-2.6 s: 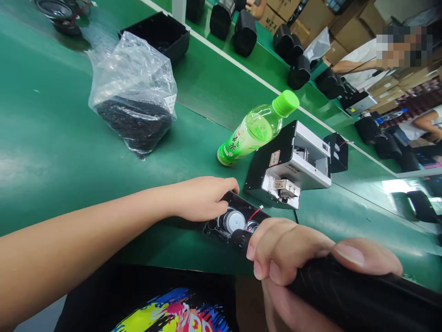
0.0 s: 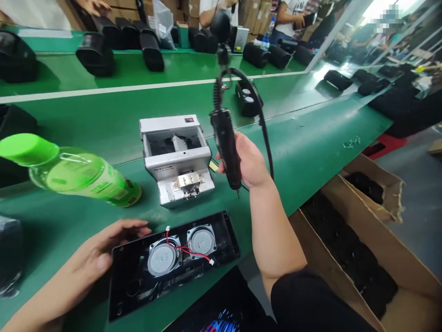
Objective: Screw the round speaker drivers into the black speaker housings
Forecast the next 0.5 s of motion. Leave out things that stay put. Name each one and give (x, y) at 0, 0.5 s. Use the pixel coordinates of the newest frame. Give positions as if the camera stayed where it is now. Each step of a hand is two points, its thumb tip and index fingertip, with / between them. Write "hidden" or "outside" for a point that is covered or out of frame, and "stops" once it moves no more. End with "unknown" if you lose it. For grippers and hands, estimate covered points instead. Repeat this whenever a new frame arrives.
left hand: (109, 249)/(140, 225) (85, 256)/(137, 221)
right hand: (237, 134)/(222, 138) (218, 164)/(227, 113)

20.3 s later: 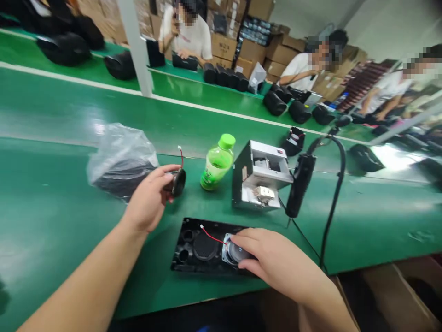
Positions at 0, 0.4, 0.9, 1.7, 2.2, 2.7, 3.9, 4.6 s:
round speaker driver: hidden (184, 189) (182, 188) (214, 243) stops
right hand: (243, 264)/(229, 246) (239, 266)/(233, 247) (221, 250)/(228, 257) (241, 267)/(237, 255) (244, 263)/(237, 254) (245, 258)/(237, 252) stops

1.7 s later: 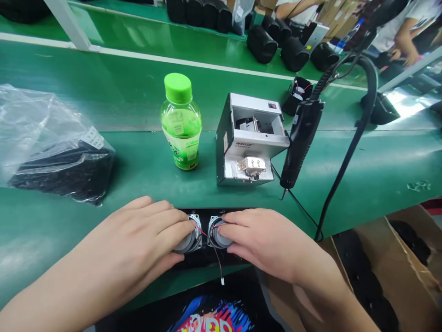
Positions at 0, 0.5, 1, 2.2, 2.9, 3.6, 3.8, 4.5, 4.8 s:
left hand: (181, 246)/(194, 234) (177, 236)/(190, 228) (180, 238)/(189, 228) (183, 235)/(194, 227) stops

